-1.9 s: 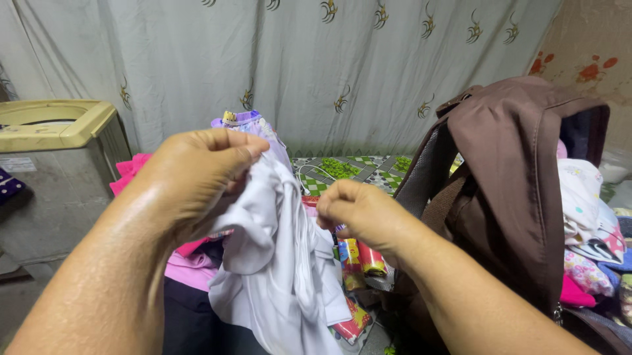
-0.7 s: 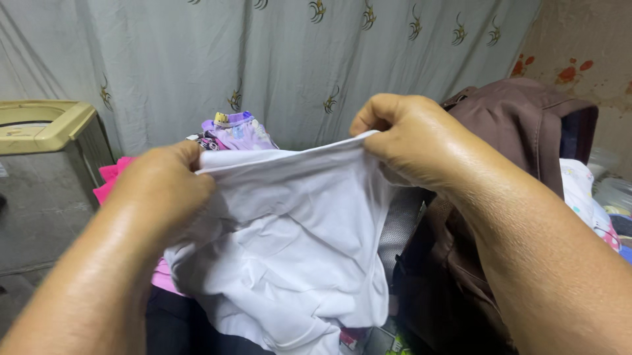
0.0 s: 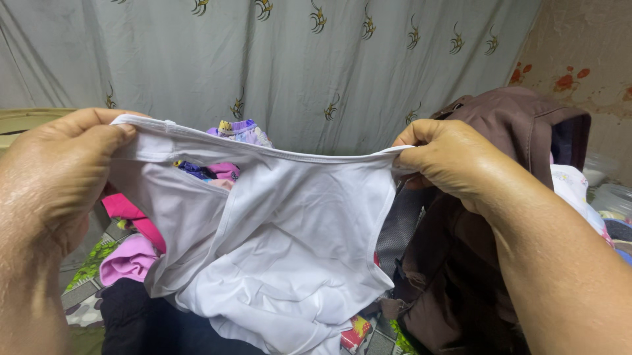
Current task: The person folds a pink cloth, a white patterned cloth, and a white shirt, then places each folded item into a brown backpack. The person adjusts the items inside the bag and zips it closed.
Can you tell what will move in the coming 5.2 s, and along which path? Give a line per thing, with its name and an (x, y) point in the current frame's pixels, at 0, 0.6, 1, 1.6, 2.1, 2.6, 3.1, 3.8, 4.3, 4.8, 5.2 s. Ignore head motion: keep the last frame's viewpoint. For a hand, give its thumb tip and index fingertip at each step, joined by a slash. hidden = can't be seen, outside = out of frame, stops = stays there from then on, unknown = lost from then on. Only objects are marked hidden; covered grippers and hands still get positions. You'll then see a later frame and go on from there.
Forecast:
white shirt: (286, 227) (281, 222) (280, 222) (276, 203) (285, 200) (288, 201) (288, 202) (297, 199) (305, 197) (268, 184) (265, 185)
left hand: (125, 130)/(144, 130) (198, 77)/(219, 83) (306, 81)/(329, 92) (246, 221)/(216, 190) (230, 228)/(252, 201) (235, 217)/(233, 204) (252, 215)/(238, 198) (269, 231)/(274, 214) (319, 259)/(307, 236) (208, 160)/(198, 167) (192, 161)/(203, 168)
right hand: (396, 159)/(393, 161) (381, 111)/(377, 127) (327, 108)/(310, 109) (329, 65)/(320, 66) (358, 58)/(347, 60) (360, 42)/(346, 42) (364, 53)/(350, 55) (367, 56)/(356, 56) (371, 54)/(359, 55) (399, 47)/(392, 46) (393, 38)/(390, 30)

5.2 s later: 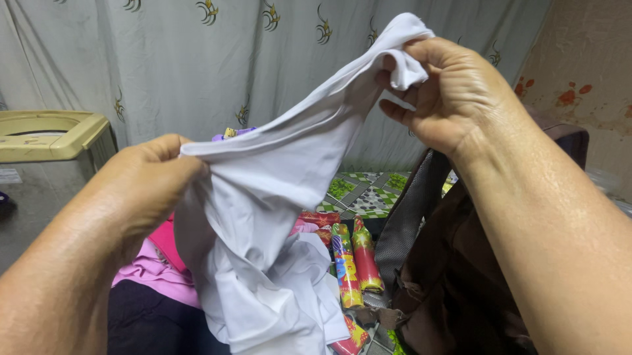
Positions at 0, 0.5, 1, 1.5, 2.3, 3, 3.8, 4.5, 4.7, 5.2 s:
white shirt: (272, 192) (286, 227) (296, 251) (272, 244) (274, 236) (281, 267) (271, 282) (277, 245) (283, 236) (276, 234)
left hand: (200, 166)/(210, 172) (272, 116)/(285, 123) (287, 159)/(301, 147) (108, 102)/(118, 111) (70, 181)/(84, 200) (225, 172)/(234, 167) (264, 172)/(246, 189) (285, 123)/(293, 118) (310, 100)/(326, 85) (191, 128)/(210, 124)
right hand: (404, 51)/(401, 44) (360, 121)/(364, 138) (324, 148)/(314, 159) (404, 100)/(386, 113) (412, 114)/(403, 121) (331, 143)/(326, 146) (279, 206)/(262, 196) (325, 233)/(325, 211) (337, 256)/(325, 211) (399, 206)/(349, 197)

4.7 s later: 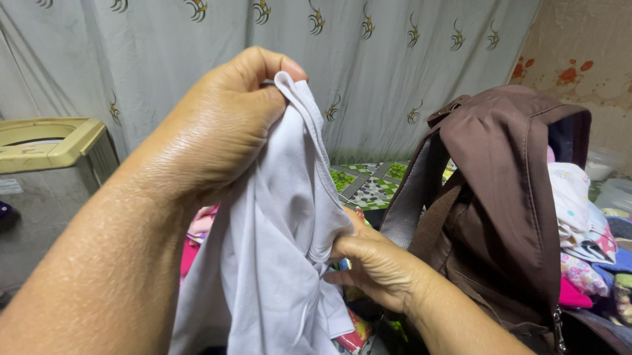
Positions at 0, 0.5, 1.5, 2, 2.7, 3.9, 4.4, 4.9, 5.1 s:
white shirt: (276, 237) (269, 235) (257, 251) (268, 232) (283, 224) (291, 203) (295, 209) (305, 212) (301, 217)
left hand: (292, 97)/(307, 81) (173, 134)/(194, 128) (203, 176)/(218, 164) (202, 123)/(229, 111) (175, 149)/(193, 138) (185, 84)/(175, 54) (220, 98)/(231, 82) (227, 108)/(234, 91) (232, 127)/(230, 106)
right hand: (333, 254)/(319, 208) (391, 199)/(341, 193) (308, 224)/(293, 237) (327, 217)/(309, 232) (395, 122)/(347, 131) (383, 92)/(377, 75) (387, 95)/(377, 85) (395, 111)/(381, 96) (391, 126)/(384, 112)

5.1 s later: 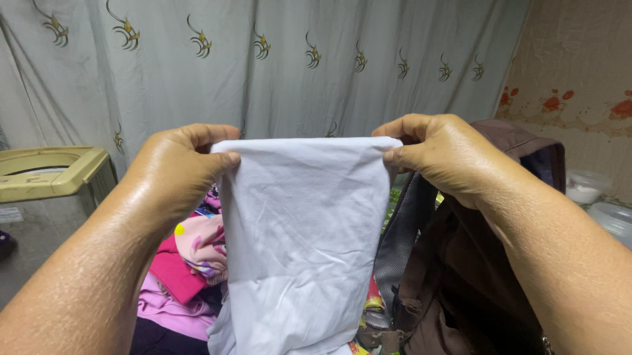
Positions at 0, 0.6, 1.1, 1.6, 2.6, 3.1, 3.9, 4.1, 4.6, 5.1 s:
white shirt: (301, 242) (305, 252) (299, 271) (307, 302) (310, 288) (326, 294) (360, 290) (356, 296) (376, 281) (328, 299)
left hand: (236, 156)/(234, 136) (242, 157)/(254, 157) (225, 191)/(233, 184) (281, 253)/(258, 254) (252, 225)/(261, 219) (273, 256)/(272, 233) (269, 235)/(283, 230) (253, 242)/(279, 249) (295, 265)/(294, 236) (286, 242)/(277, 262)
right hand: (385, 154)/(379, 141) (375, 166)/(369, 158) (364, 200)/(347, 188) (370, 242)/(354, 235) (379, 231)/(362, 215) (396, 261)/(372, 224) (416, 205)/(399, 197) (413, 213)/(397, 206) (417, 228)/(393, 191) (387, 274)/(373, 251)

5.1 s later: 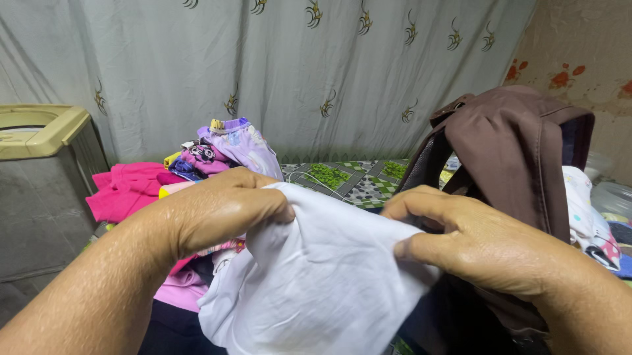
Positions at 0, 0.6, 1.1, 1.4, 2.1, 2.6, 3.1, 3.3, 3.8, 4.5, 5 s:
white shirt: (331, 271) (332, 260) (339, 201) (338, 196) (352, 188) (360, 166) (372, 206) (390, 219) (477, 202) (588, 205) (569, 126)
left hand: (289, 211)/(278, 232) (288, 137)/(285, 123) (348, 179)/(311, 173) (360, 199)/(329, 162) (370, 165)/(325, 128) (358, 191)/(338, 132) (370, 160)/(345, 111) (391, 167)/(349, 119) (491, 153)/(464, 108) (607, 166)/(592, 159) (531, 158)/(540, 143)
right hand: (395, 248)/(379, 224) (359, 204)/(339, 212) (357, 167)/(326, 187) (358, 182)/(344, 186) (379, 182)/(356, 181) (372, 178)/(349, 182) (389, 167)/(355, 167) (411, 149)/(380, 151) (519, 124)/(469, 121) outside/(612, 171) (630, 183)/(590, 182)

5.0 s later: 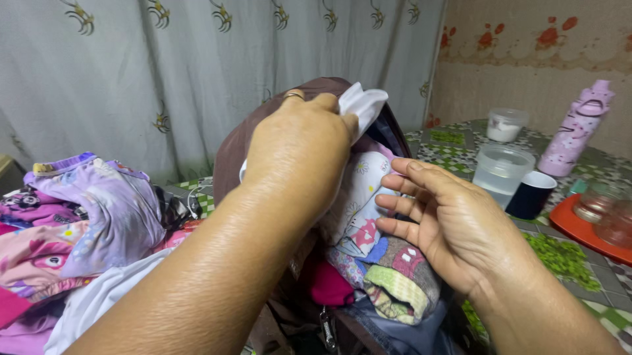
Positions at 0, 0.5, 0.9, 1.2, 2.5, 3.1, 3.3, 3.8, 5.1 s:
white shirt: (355, 113) (348, 152) (343, 138) (348, 148) (321, 163) (318, 167) (318, 163) (329, 158) (320, 182)
rolled multicolored patterned towel: (403, 281) (403, 281) (403, 281) (403, 281) (403, 281) (403, 281) (403, 281) (403, 281) (430, 262)
left hand: (326, 153)/(337, 135) (332, 190)/(333, 145) (344, 160)/(344, 138) (341, 193)/(346, 151) (345, 203)/(296, 145) (352, 202)/(286, 166) (349, 202)/(282, 152) (350, 201)/(282, 139) (421, 200)/(418, 168)
right hand: (418, 164)/(394, 167) (385, 184)/(365, 126) (366, 156)/(351, 130) (367, 161)/(352, 152) (340, 153)/(346, 128) (342, 158)/(348, 138) (342, 156)/(347, 136) (350, 146)/(359, 121) (431, 161)/(414, 149)

